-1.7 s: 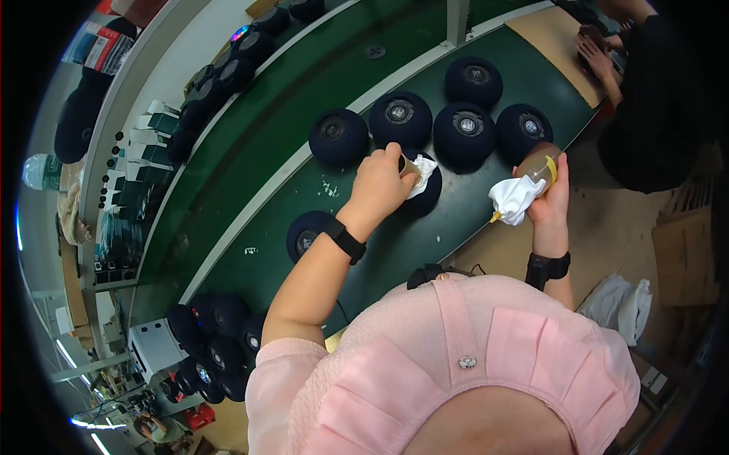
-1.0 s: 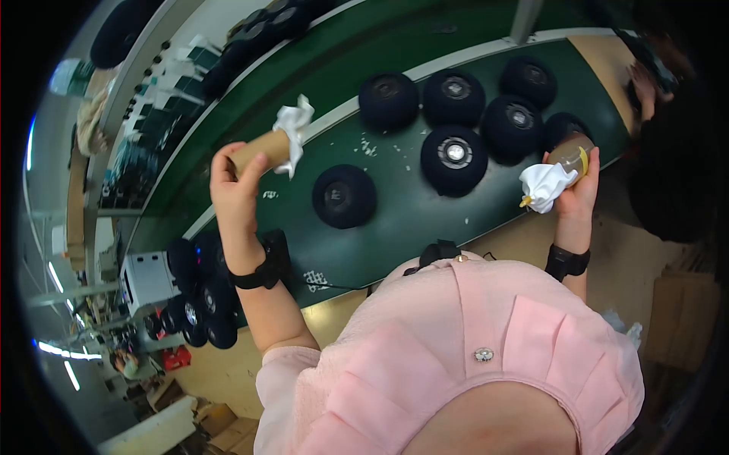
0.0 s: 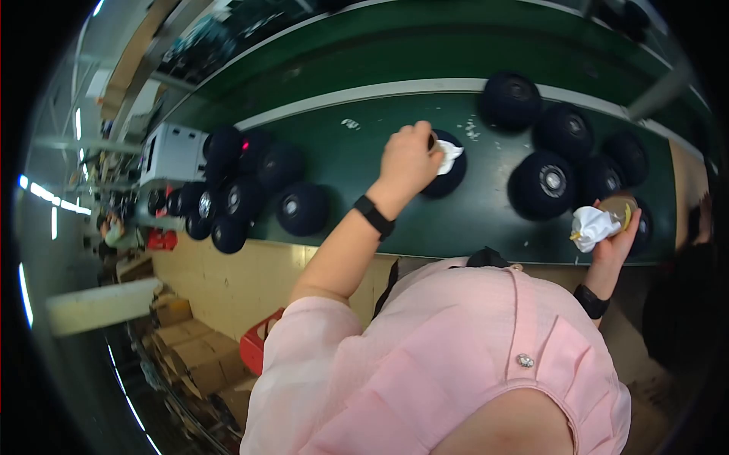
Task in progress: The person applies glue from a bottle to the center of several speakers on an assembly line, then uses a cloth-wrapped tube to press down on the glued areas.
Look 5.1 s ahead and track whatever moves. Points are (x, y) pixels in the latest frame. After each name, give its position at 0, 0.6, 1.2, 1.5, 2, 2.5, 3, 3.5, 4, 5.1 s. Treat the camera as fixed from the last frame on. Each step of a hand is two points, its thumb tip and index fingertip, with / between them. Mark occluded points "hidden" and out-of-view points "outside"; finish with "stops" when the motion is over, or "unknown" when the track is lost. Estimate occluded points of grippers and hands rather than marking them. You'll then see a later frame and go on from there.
cloth-wrapped cardboard tube: (440, 150) (265, 212) (260, 199) (271, 197) (237, 162) (255, 158) (255, 150) (221, 141) (203, 132) (271, 160)
glue bottle with white cloth: (604, 221) (560, 173) (546, 169) (548, 170) (560, 174) (547, 170) (548, 172) (539, 162) (523, 155) (320, 141)
round navy speaker: (303, 209) (303, 209) (303, 209) (310, 205) (378, 130) stops
round navy speaker: (279, 167) (279, 167) (279, 167) (279, 167) (273, 171) (272, 169) (271, 167) (381, 199) stops
round navy speaker: (223, 148) (223, 148) (223, 148) (223, 148) (223, 148) (223, 148) (223, 148) (223, 148) (226, 149) (273, 157)
left hand: (439, 152)/(428, 135) (263, 210)/(245, 207) (254, 210)/(244, 210) (263, 199)/(266, 198) (237, 158)/(226, 163) (255, 155)/(242, 156) (243, 150)/(249, 152) (210, 142)/(216, 146) (189, 130)/(200, 132) (253, 164)/(267, 168)
right hand: (636, 209)/(621, 196) (595, 142)/(571, 139) (578, 132)/(554, 131) (581, 135)/(557, 134) (592, 144)/(571, 142) (581, 137)/(559, 137) (583, 139)/(561, 138) (573, 127)/(553, 126) (560, 115)/(540, 113) (320, 109)/(312, 128)

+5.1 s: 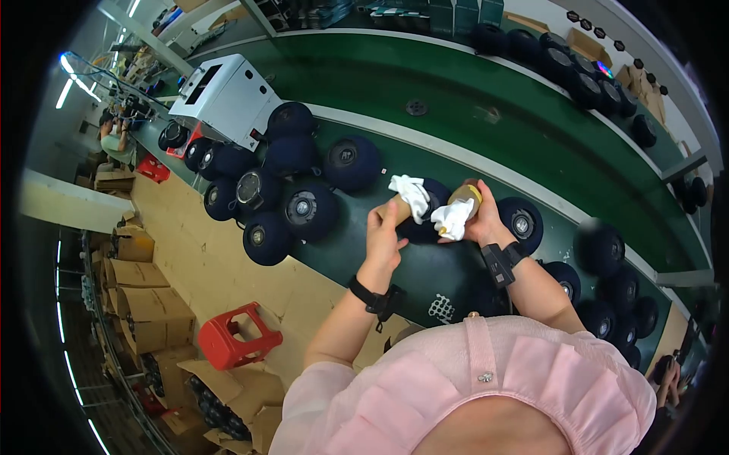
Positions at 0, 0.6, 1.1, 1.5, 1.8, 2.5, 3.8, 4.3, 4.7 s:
cloth-wrapped cardboard tube: (403, 202) (378, 138) (453, 213) (466, 215) (465, 213) (390, 151) (392, 133) (339, 197) (385, 226)
glue bottle with white cloth: (459, 208) (549, 221) (581, 248) (581, 256) (582, 256) (588, 260) (589, 255) (583, 253) (585, 265)
round navy speaker: (425, 212) (460, 237) stops
round navy speaker: (352, 163) (389, 173) (461, 174) stops
round navy speaker: (310, 210) (310, 210) (310, 210) (310, 210) (310, 210) (310, 210) (310, 210) (360, 222) (396, 226)
left hand: (385, 198)/(385, 203) (374, 132)/(363, 136) (454, 214)/(441, 198) (463, 217)/(455, 200) (460, 213)/(452, 197) (392, 148)/(372, 137) (375, 122)/(369, 130) (318, 185)/(322, 196) (386, 222)/(361, 215)
right hand: (478, 178)/(454, 187) (576, 188)/(543, 189) (612, 224)/(588, 217) (609, 233)/(586, 226) (611, 237)/(588, 230) (616, 240)/(598, 232) (615, 233)/(595, 227) (609, 230)/(589, 223) (613, 246)/(594, 237)

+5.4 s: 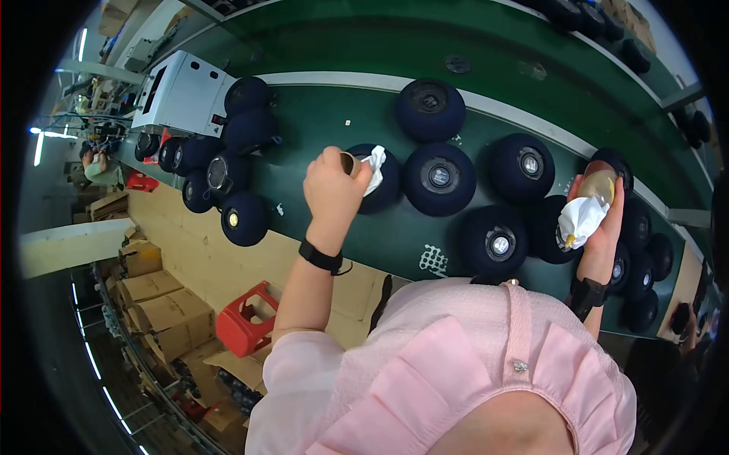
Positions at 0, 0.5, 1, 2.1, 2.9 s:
cloth-wrapped cardboard tube: (362, 167) (325, 136) (250, 112) (370, 66) (354, 86)
glue bottle with white cloth: (589, 204) (590, 203) (597, 202) (599, 210) (615, 208)
round navy speaker: (249, 130) (249, 130) (257, 129) (371, 43) (338, 64)
left hand: (365, 164)/(341, 162) (323, 129)/(300, 131) (238, 105)/(241, 110) (372, 46)/(364, 46) (349, 69)/(345, 61)
right hand: (618, 179)/(593, 172) (619, 175)/(592, 169) (627, 179)/(602, 174) (636, 188)/(610, 179) (645, 190)/(622, 179)

